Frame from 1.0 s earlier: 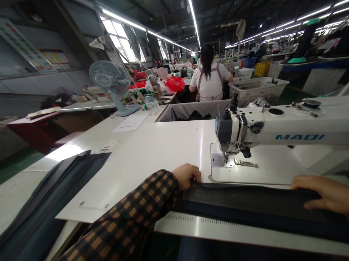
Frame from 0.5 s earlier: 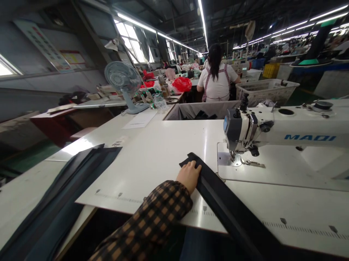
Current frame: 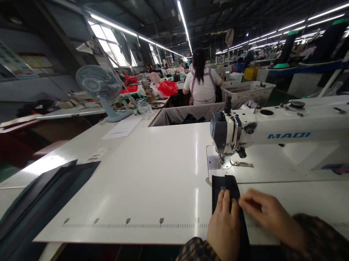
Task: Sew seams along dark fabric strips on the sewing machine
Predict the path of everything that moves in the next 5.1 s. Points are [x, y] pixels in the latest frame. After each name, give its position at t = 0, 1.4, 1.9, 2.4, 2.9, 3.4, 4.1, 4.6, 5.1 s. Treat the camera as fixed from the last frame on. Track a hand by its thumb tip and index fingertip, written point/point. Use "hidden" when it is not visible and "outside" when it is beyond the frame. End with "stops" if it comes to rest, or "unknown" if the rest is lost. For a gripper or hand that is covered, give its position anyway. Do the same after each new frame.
dark fabric strip: [236, 221] [225, 206] [239, 219] [241, 222] [237, 208] [237, 201] [238, 203] [236, 208] [250, 254]
left hand: [231, 214]/[236, 204] [233, 212]/[234, 189] [222, 204]/[224, 189] [227, 197]/[228, 182] [224, 183]/[224, 171] [224, 177]/[223, 167] [226, 185]/[227, 174] [225, 179]/[226, 171] outside

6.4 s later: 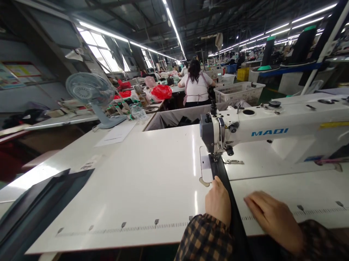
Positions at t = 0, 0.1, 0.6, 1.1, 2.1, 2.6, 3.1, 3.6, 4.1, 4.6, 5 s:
dark fabric strip: [233, 210] [234, 211] [231, 218] [241, 251] [233, 215] [229, 193] [228, 194] [230, 203] [230, 202] [222, 200] [223, 192]
left hand: [217, 192]/[217, 179] [218, 192]/[217, 178] [221, 240]/[224, 244] [231, 258]/[241, 257] [219, 186]/[217, 177] [216, 191]/[216, 175] [219, 189]/[220, 175] [220, 179]/[219, 166] [222, 175]/[224, 168] unknown
right hand: [249, 206]/[249, 211] [242, 198]/[238, 194] unknown

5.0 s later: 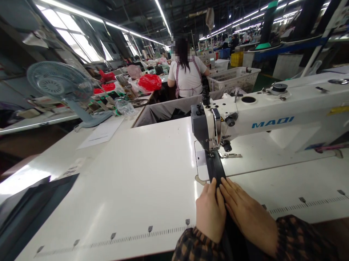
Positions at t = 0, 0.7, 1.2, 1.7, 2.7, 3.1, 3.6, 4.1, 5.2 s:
dark fabric strip: [221, 192] [224, 196] [227, 203] [228, 201] [226, 193] [227, 197] [219, 185] [217, 171] [214, 164]
left hand: [216, 188]/[216, 178] [212, 183]/[211, 169] [214, 179]/[214, 166] [218, 177]/[219, 165] [215, 185]/[215, 170] [216, 184]/[216, 171] [213, 177]/[216, 166] [210, 179]/[217, 166] [215, 179]/[216, 177]
right hand: [229, 204]/[220, 187] [229, 201]/[221, 184] [226, 188]/[216, 174] [227, 184]/[215, 169] [230, 190]/[222, 176] [230, 191]/[218, 178] [228, 192]/[217, 178] [224, 184]/[216, 169] [224, 181]/[223, 183]

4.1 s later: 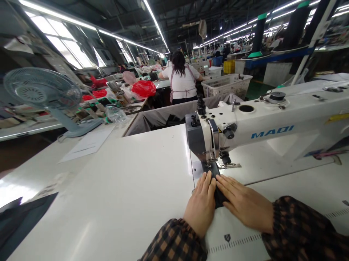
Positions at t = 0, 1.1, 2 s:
dark fabric strip: [217, 185] [214, 177] [206, 168]
left hand: [209, 195]/[217, 179] [215, 196]/[217, 194] [208, 180]/[211, 170]
right hand: [226, 200]/[216, 183] [225, 197]/[224, 199] [222, 180]/[215, 179]

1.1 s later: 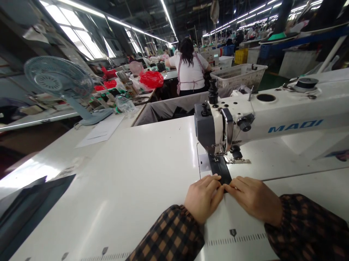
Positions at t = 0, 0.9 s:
dark fabric strip: [220, 170] [212, 161]
left hand: [221, 189]/[223, 187] [214, 172]/[217, 163]
right hand: [232, 191]/[230, 193] [229, 173]/[221, 172]

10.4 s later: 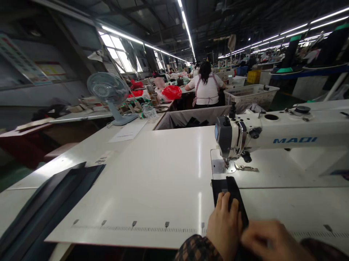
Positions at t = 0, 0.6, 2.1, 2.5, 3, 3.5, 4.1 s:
dark fabric strip: [236, 210] [238, 201] [235, 219] [242, 224] [240, 223] stops
left hand: [237, 215]/[238, 204] [242, 210]/[243, 194] [220, 200]/[223, 202] [223, 204]/[225, 187] [228, 193]/[230, 184] stops
right hand: [244, 215]/[241, 207] [237, 181]/[239, 183] [239, 207]/[232, 190] [238, 205]/[230, 188] [239, 205]/[230, 187] [240, 203]/[230, 184] [241, 205]/[230, 185]

